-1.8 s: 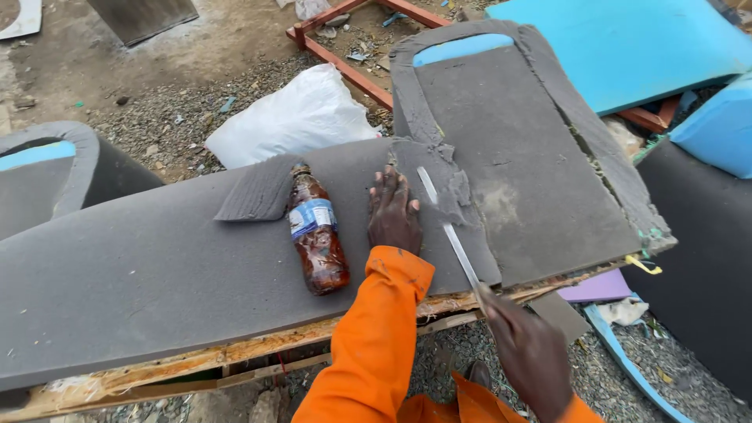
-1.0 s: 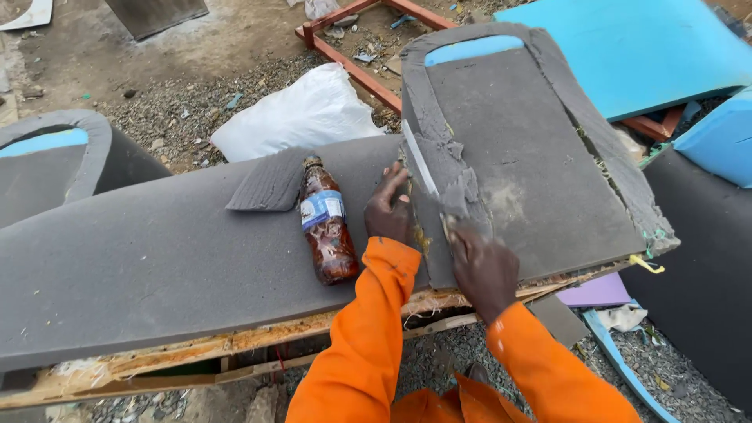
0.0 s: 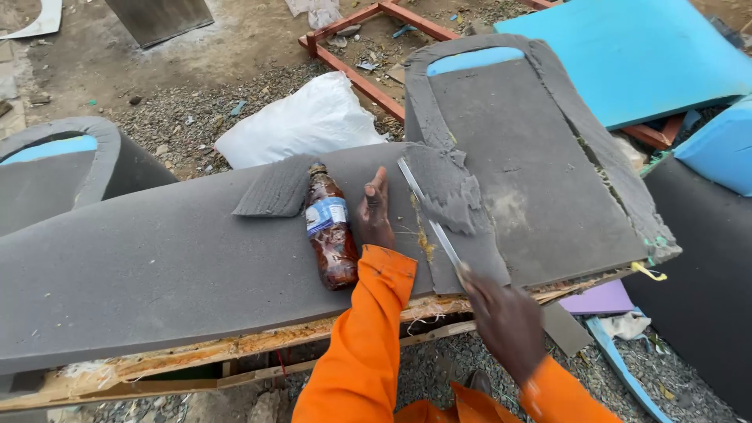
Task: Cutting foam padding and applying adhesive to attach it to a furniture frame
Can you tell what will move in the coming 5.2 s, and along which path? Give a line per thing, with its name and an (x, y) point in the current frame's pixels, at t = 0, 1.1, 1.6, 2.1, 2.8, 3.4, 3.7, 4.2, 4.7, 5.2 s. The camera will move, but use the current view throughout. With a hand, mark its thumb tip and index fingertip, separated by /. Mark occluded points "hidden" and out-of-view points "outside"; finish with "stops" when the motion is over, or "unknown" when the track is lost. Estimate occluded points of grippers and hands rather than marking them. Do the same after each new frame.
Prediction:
long knife with worn handle: (444, 241) (502, 201) (457, 191) (442, 189) (421, 187) (411, 219) (469, 211) (478, 216) (485, 234) (484, 245)
jagged grey foam shaving: (450, 194) (428, 242) (419, 246) stops
small grey foam patch: hidden hidden hidden (420, 162) (421, 159) (380, 112) hidden hidden hidden (386, 177)
left hand: (368, 191)/(380, 172) (450, 182)/(415, 161) (417, 155)/(410, 156) (413, 152)/(409, 155) (412, 151)/(409, 152) (373, 114)/(374, 105) (329, 125)/(341, 119) (381, 181)/(380, 171) (365, 184)/(355, 181) (387, 228)/(390, 184)
right hand: (467, 283)/(461, 265) (537, 236)/(523, 224) (476, 224)/(474, 206) unknown

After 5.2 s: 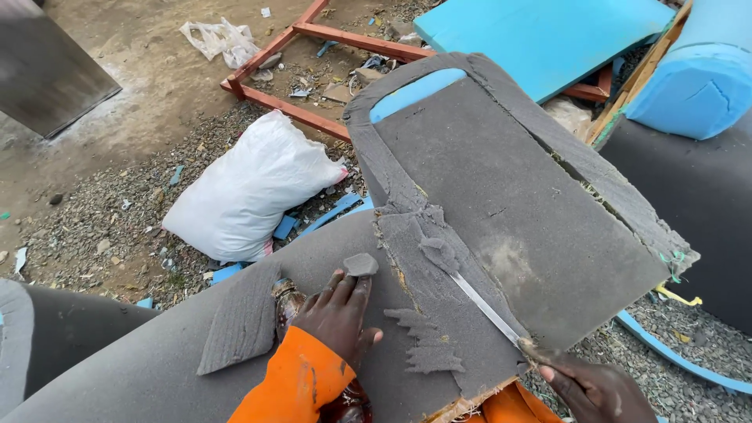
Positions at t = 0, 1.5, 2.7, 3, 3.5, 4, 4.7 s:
long knife with worn handle: (493, 317) (435, 274) (454, 286) (419, 264) (446, 304) (448, 272) (489, 357)
small grey foam patch: (361, 264) (285, 266) stops
ragged ridged grey foam shaving: (441, 253) (441, 253) (441, 253) (441, 253) (378, 240) (320, 263) (330, 274)
left hand: (380, 330)/(368, 274) (388, 312)/(376, 257) (395, 316)/(378, 268) (386, 297)/(374, 255) (367, 274)/(384, 254) (283, 297)/(286, 236) (403, 348)/(402, 308)
right hand: (536, 358)/(520, 332) (471, 314)/(458, 290) (492, 332)/(476, 307) (454, 304)/(439, 285) (494, 344)/(472, 317) (485, 327)/(473, 306) (540, 417)/(524, 376)

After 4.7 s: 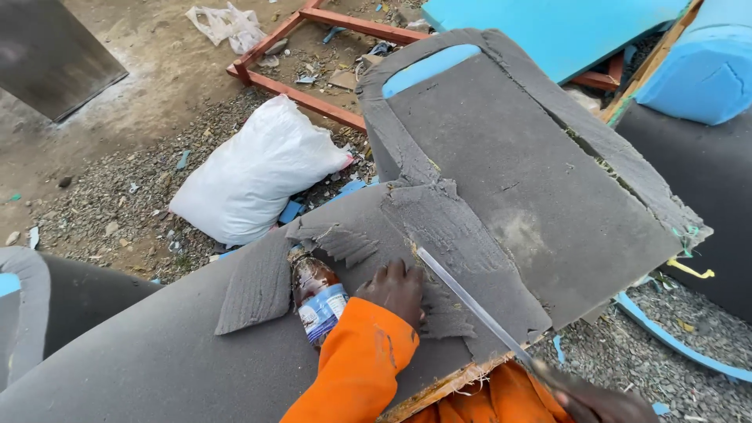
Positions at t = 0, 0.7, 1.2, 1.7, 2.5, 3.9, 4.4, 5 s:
long knife with worn handle: (499, 333) (467, 262) (469, 288) (552, 273) (526, 140) stops
bottle of brown glue with blue cap: (322, 305) (322, 305) (322, 305) (322, 305) (338, 328) (370, 266) (349, 153) (317, 127)
small grey foam patch: (302, 230) (302, 230) (302, 230) (302, 230) (302, 230) (590, 152) (549, 161) (493, 198)
left hand: (416, 319)/(415, 280) (247, 273)/(267, 241) (260, 273)/(253, 246) (267, 299)/(282, 259) (338, 284)/(272, 262) (384, 314)/(344, 245) (350, 206)/(330, 127) (370, 157)/(378, 143)
right hand: (552, 383)/(536, 345) (504, 321)/(492, 295) (513, 353)/(500, 324) (596, 363)/(596, 330) (435, 278)/(439, 250) (571, 172)/(575, 146) (552, 180)/(547, 166) (479, 192)/(477, 190)

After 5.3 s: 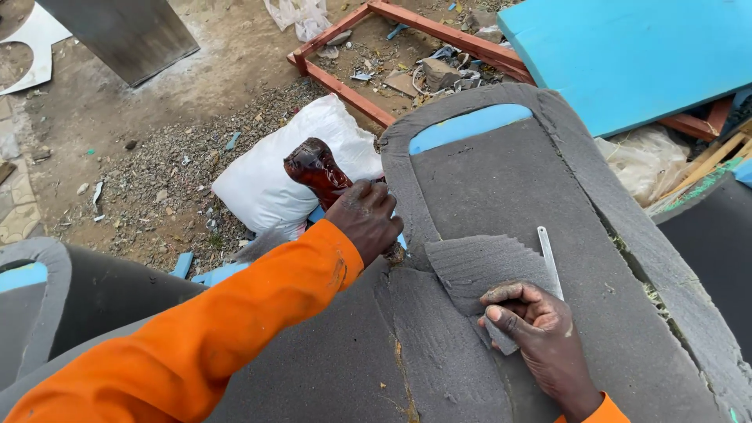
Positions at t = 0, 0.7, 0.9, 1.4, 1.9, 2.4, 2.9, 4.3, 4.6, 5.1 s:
bottle of brown glue with blue cap: (335, 190) (364, 181) (355, 181) (342, 191) (345, 194) (301, 216) (264, 216) (272, 213) stops
broad ridged grey foam offcut: (488, 268) (488, 268) (488, 268) (488, 268) (488, 268) (446, 250) (457, 255) stops
small grey foam patch: (501, 335) (505, 335) (505, 332) (506, 329) (506, 321) (424, 279) (443, 250) (391, 261) stops
left hand: (386, 225)/(385, 222) (390, 228)/(401, 223) (387, 226)/(398, 218) (388, 226)/(392, 224) (385, 229)/(392, 225) (305, 223)/(282, 187) (288, 216)/(223, 191) (302, 217)/(245, 187) stops
right hand: (489, 310)/(489, 303) (491, 311)/(491, 300) (492, 311)/(491, 302) (495, 303)/(492, 302) (501, 300)/(498, 293) (427, 279)/(425, 266) (440, 250)/(440, 246) (392, 258)/(385, 269) (409, 274)/(382, 262) (362, 281)/(373, 232)

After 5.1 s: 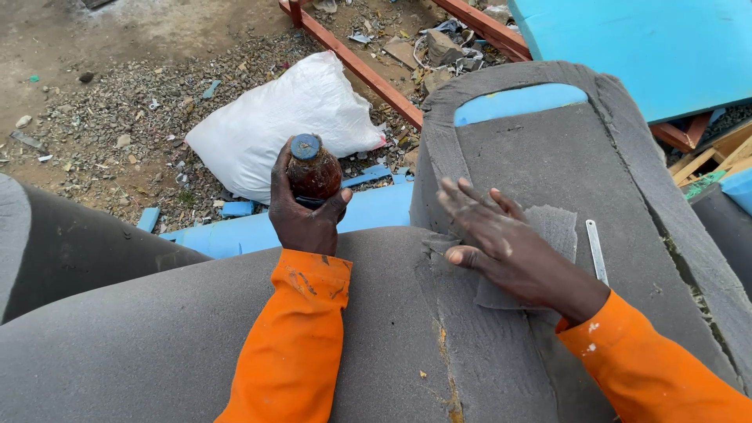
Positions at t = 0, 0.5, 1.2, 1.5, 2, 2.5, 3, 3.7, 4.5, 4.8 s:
long knife with worn handle: (598, 258) (598, 258) (598, 258) (598, 258) (598, 258) (598, 258) (598, 258) (705, 335) (594, 395) (544, 402)
bottle of brown glue with blue cap: (314, 173) (317, 174) (317, 174) (319, 174) (322, 175) (324, 174) (329, 190) (294, 390) (328, 374) (341, 378)
broad ridged grey foam offcut: (543, 241) (543, 241) (543, 241) (543, 241) (543, 241) (543, 241) (637, 314) (595, 299) stops
ragged ridged grey foam shaving: hidden hidden hidden hidden hidden hidden (573, 290) (477, 213) (495, 206) (495, 206)
left hand: (356, 183)/(291, 141) (351, 184)/(287, 144) (356, 183)/(290, 143) (359, 184)/(292, 144) (364, 187)/(298, 145) (362, 190)/(304, 146) (373, 210)/(301, 154) (363, 413)/(236, 371) outside/(269, 386) outside/(252, 413)
right hand: (432, 262)/(435, 207) (440, 285)/(444, 236) (433, 287)/(433, 253) (431, 290)/(432, 230) (440, 286)/(437, 228) (467, 278)/(474, 206) (630, 301)/(658, 255) (689, 388)/(694, 348) outside/(612, 417) outside

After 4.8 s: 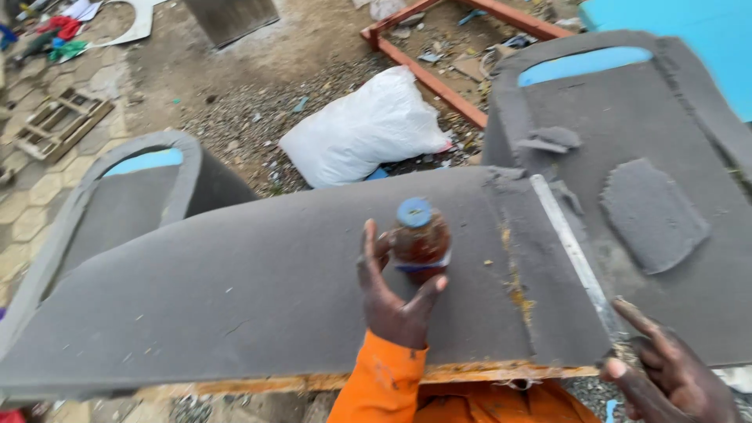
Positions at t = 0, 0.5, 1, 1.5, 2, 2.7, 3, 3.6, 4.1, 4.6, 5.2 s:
long knife with worn handle: (593, 288) (588, 359) outside (627, 238) hidden hidden hidden hidden hidden hidden hidden
left hand: (442, 277)/(366, 226) (368, 338)/(341, 314) outside outside outside outside (39, 261)/(71, 220) (115, 273)/(152, 228) (127, 285)/(163, 250) (103, 313)/(125, 295) (142, 304)/(169, 295)
right hand: (615, 361)/(620, 303) outside/(629, 368) outside/(699, 391) (627, 324)/(627, 324) outside outside outside (65, 343)/(92, 306) (27, 352)/(73, 319) (8, 377)/(29, 369) (52, 357)/(81, 363)

